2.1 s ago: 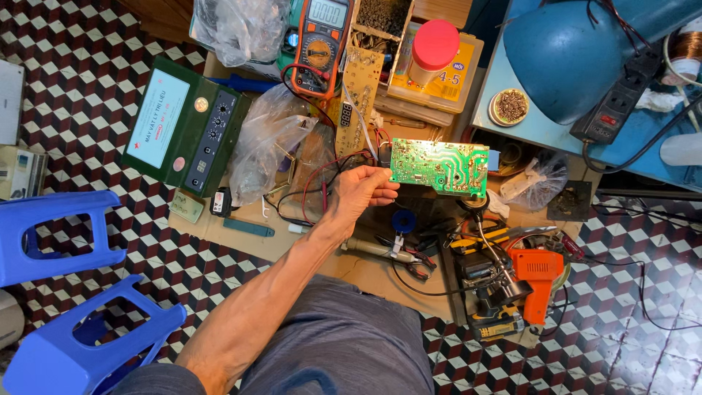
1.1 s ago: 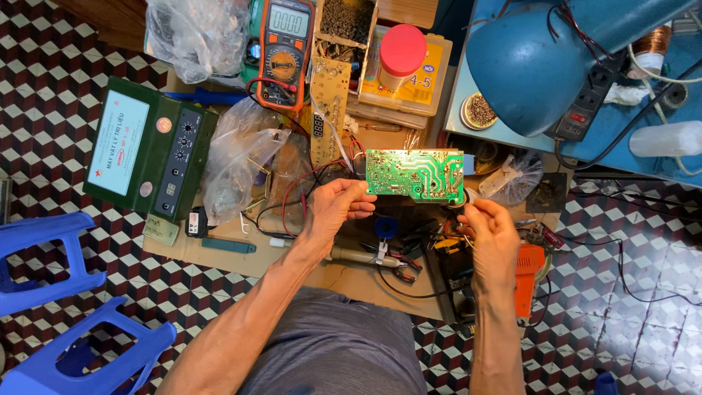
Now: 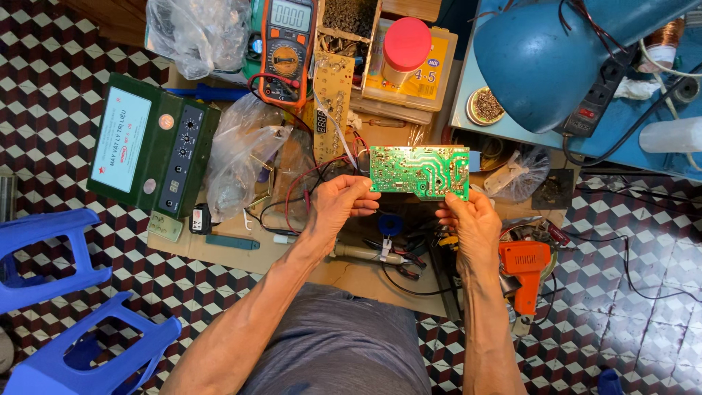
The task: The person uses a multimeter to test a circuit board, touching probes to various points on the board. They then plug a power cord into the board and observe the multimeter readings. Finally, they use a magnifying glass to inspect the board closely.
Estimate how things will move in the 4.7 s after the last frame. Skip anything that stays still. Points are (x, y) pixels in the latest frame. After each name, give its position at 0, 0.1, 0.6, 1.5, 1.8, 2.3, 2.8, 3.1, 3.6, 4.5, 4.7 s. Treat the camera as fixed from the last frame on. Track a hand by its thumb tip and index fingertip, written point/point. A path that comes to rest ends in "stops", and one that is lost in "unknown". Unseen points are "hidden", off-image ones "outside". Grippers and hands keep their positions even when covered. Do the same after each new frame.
right hand: (451, 196)/(452, 193) (451, 197)/(453, 192) (451, 197)/(453, 192) (452, 198)/(452, 194) (451, 198)/(451, 194) (451, 200)/(451, 194) (450, 200)/(451, 193) (450, 200)/(451, 193) (450, 201)/(451, 194) (509, 169)/(478, 174) (509, 162)/(476, 166)

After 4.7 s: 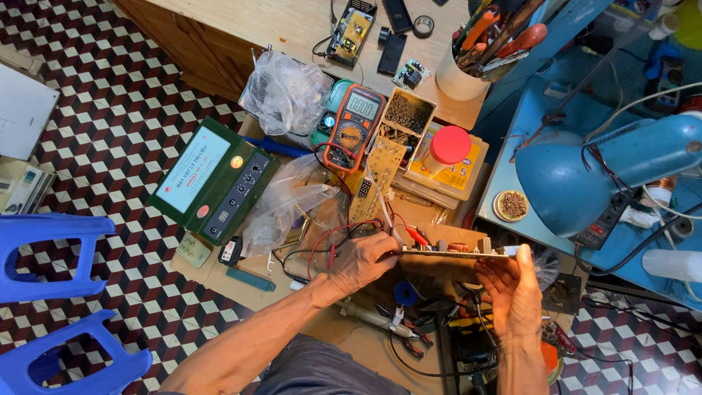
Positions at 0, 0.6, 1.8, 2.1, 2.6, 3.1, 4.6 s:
green and white circuit board: (455, 252) (451, 261) (445, 245) stops
red alligator clip lead: (417, 236) (417, 236) (443, 242) (449, 244) (459, 237) (455, 234) (439, 238)
left hand: (397, 259)/(396, 250) (393, 255)/(393, 246) (410, 261)/(401, 238) (418, 252)/(412, 240) (420, 251)/(411, 242) (418, 248)/(409, 245) (402, 257)/(400, 238)
right hand: (527, 253)/(496, 252) (517, 269)/(502, 254) (468, 286)/(460, 284) (438, 276)/(441, 267) (422, 271)/(429, 251) stops

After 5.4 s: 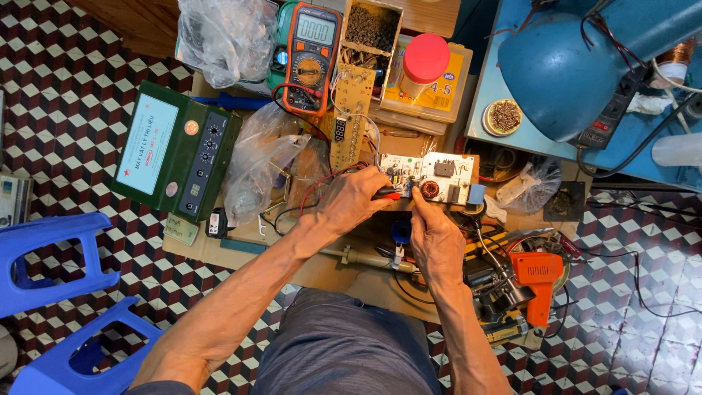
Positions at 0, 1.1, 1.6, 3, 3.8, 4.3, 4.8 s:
white ribbon cable: (375, 128) (375, 128) (375, 122) (362, 142) (323, 133) stops
left hand: (391, 203)/(384, 188) (360, 206)/(359, 193) (381, 167)/(375, 161) (375, 169)/(373, 173) (363, 186)/(361, 175) (366, 184)/(357, 187) (366, 184)/(358, 189)
right hand: (415, 211)/(414, 190) (414, 211)/(416, 190) (480, 224)/(474, 216) (481, 211)/(482, 203) (402, 205)/(406, 205) stops

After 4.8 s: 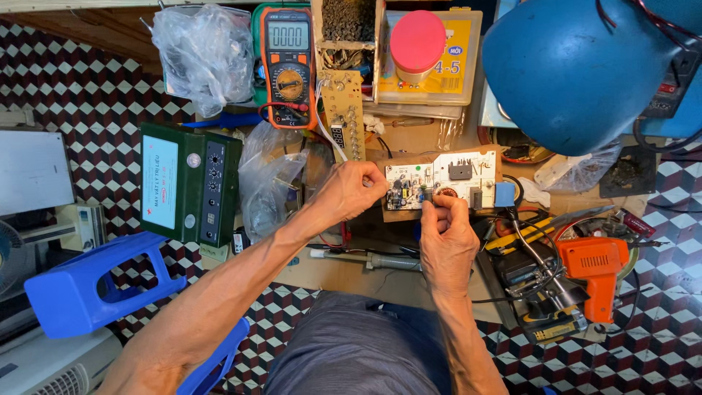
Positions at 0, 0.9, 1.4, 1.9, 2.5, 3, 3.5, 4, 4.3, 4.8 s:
white ribbon cable: (330, 139) (372, 148) stops
left hand: (383, 186)/(376, 191) (404, 251)/(394, 239) (405, 245)/(396, 234) (389, 203)/(390, 201) (395, 201)/(386, 203) (397, 199)/(385, 199) (384, 203)/(382, 198) (387, 215)/(390, 206) stops

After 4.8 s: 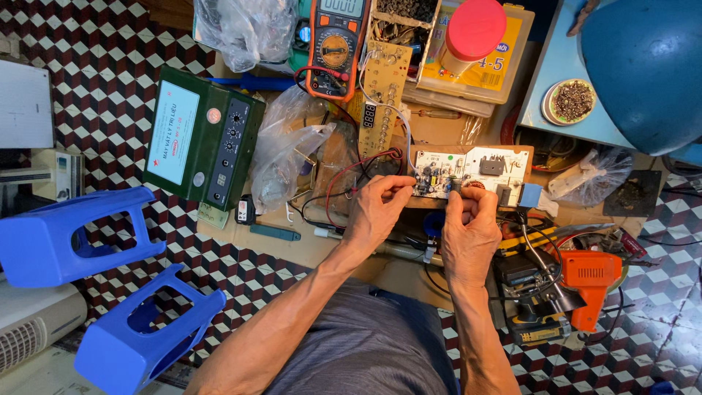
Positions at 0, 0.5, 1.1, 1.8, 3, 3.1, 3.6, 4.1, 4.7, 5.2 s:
white ribbon cable: (405, 123) (405, 123) (405, 123) (405, 123) (394, 110) (394, 108) (395, 107) (396, 113) (401, 114) (393, 112)
left hand: (408, 189)/(410, 182) (414, 185)/(411, 183) (415, 185)/(411, 182) (421, 179)/(417, 165) (426, 165)/(424, 160) (428, 167)/(426, 159) (428, 170)/(431, 159) (428, 170)/(427, 159) (427, 168)/(430, 156) (430, 169)/(432, 151)
right hand: (453, 194)/(464, 195) (453, 195)/(462, 196) (453, 195)/(461, 197) (452, 195)/(462, 196) (532, 195)/(545, 187) (532, 195)/(543, 185) (529, 194)/(543, 184) (537, 191)/(543, 185) stops

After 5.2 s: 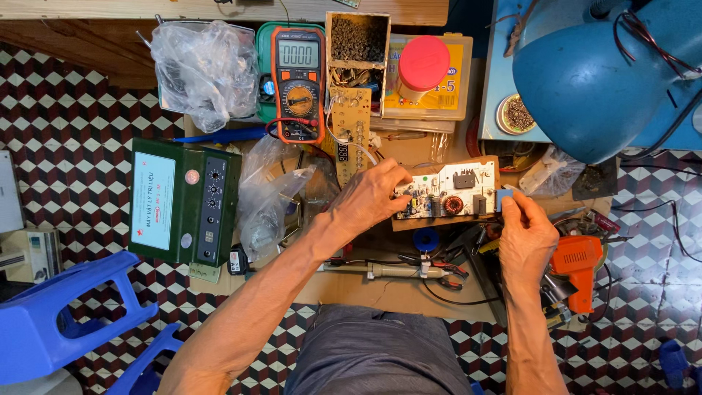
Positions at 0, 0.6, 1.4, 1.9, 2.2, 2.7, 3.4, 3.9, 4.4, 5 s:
green and white circuit board: (449, 192) (447, 191) (449, 189) (449, 187) (449, 187) (449, 185) (448, 185) (454, 200) (491, 208) (483, 209)
white ribbon cable: (363, 149) (362, 149) (363, 150) (361, 149) (363, 147) (364, 144) (364, 143) (376, 145) (403, 140) (397, 127)
left hand: (407, 196)/(406, 179) (405, 197)/(404, 176) (407, 194)/(407, 173) (406, 195)/(407, 168) (407, 194)/(409, 168) (409, 189)/(409, 169) (409, 187)/(409, 164) (405, 193)/(405, 184) (441, 182)/(441, 174) (450, 167)/(445, 165)
right hand: (507, 200)/(508, 191) (505, 199)/(509, 191) (505, 196)/(504, 190) (505, 197)/(508, 189) (505, 196)/(507, 188) (504, 194)/(507, 188) (503, 193)/(505, 187) (508, 220)/(512, 211) (536, 236)/(544, 222) (511, 250)/(519, 243)

